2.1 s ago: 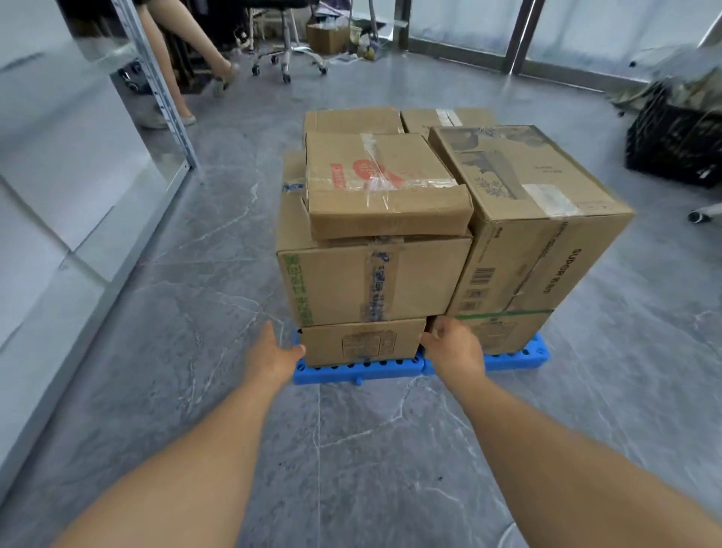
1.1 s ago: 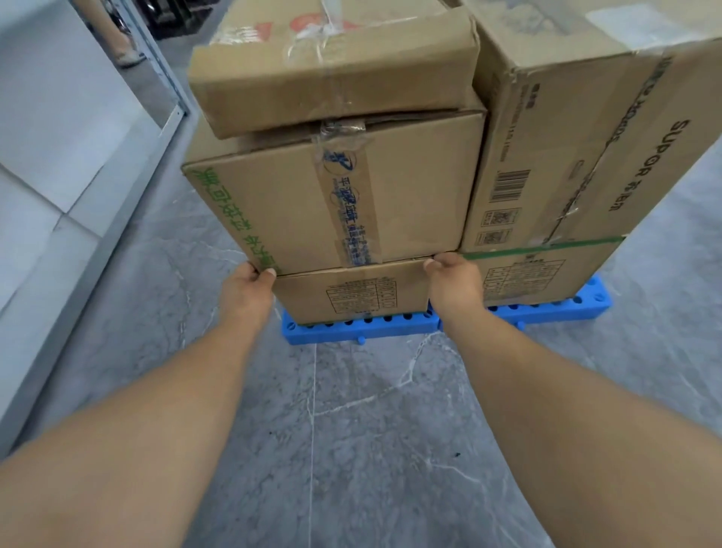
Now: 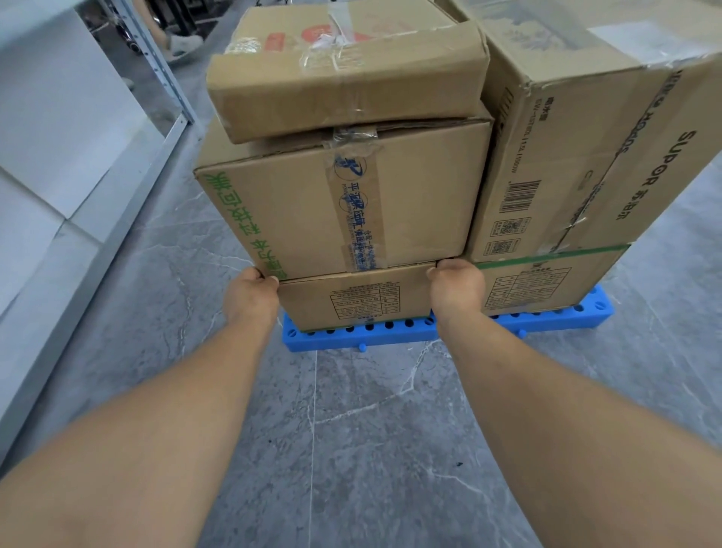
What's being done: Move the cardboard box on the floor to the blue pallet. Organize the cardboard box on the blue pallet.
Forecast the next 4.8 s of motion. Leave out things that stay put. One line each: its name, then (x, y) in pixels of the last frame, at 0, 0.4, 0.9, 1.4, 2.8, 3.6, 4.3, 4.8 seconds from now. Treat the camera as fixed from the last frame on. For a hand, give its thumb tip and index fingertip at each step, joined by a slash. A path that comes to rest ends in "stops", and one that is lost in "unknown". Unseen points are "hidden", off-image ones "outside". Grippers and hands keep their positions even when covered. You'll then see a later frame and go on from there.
cardboard box with green stripe: (539, 281) (539, 281) (539, 281) (539, 281) (497, 283) (499, 302) stops
left hand: (268, 277)/(273, 276) (270, 275)/(275, 275) (331, 298)/(316, 288) (428, 299)/(406, 292) (445, 260)/(446, 266) (463, 305)/(430, 306) unknown
right hand: (431, 267)/(436, 260) (432, 273)/(440, 261) (540, 304)/(534, 303) (598, 290)/(599, 302) (620, 252)/(613, 253) (542, 335)/(559, 339) unknown

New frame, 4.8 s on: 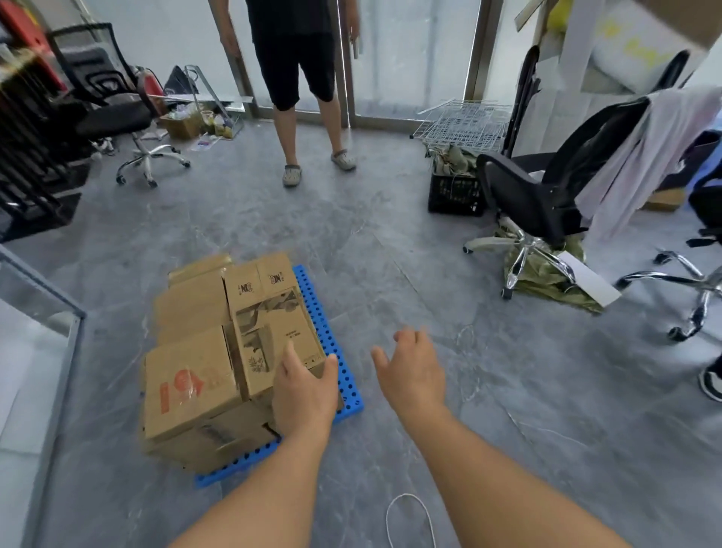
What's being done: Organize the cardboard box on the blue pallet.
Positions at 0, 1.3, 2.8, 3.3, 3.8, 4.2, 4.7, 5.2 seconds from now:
left hand: (328, 349)/(284, 336) (302, 181)/(267, 184) (276, 178)/(259, 200) (296, 211)/(286, 228) (325, 262)/(323, 281) (320, 313)/(320, 331) (320, 318)/(319, 335) (315, 315)/(314, 334)
right hand: (376, 341)/(396, 336) (329, 164)/(341, 161) (279, 158)/(275, 162) (280, 188)/(270, 193) (307, 243)/(299, 246) (310, 285)/(306, 284) (310, 297)/(308, 297) (304, 302)/(305, 302)

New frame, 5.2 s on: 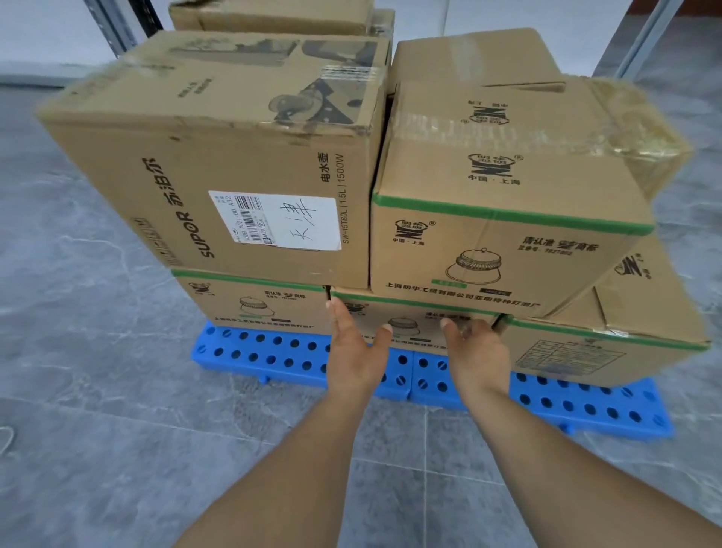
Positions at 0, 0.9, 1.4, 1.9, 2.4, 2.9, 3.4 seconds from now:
cardboard box with green stripe: (615, 316) (615, 316) (576, 297) (577, 294) (584, 293) (594, 293) (610, 294)
left hand: (385, 321)/(329, 293) (474, 337)/(435, 318) (504, 330)/(473, 315) (506, 322)/(499, 327) (502, 317)/(501, 329) (504, 317)/(499, 326) (448, 320)/(423, 317)
right hand: (447, 317)/(460, 334) (571, 358)/(586, 366) (675, 345)/(703, 344) (686, 343)/(679, 339) (685, 338)/(679, 330) (664, 341)/(677, 338) (590, 336)/(605, 348)

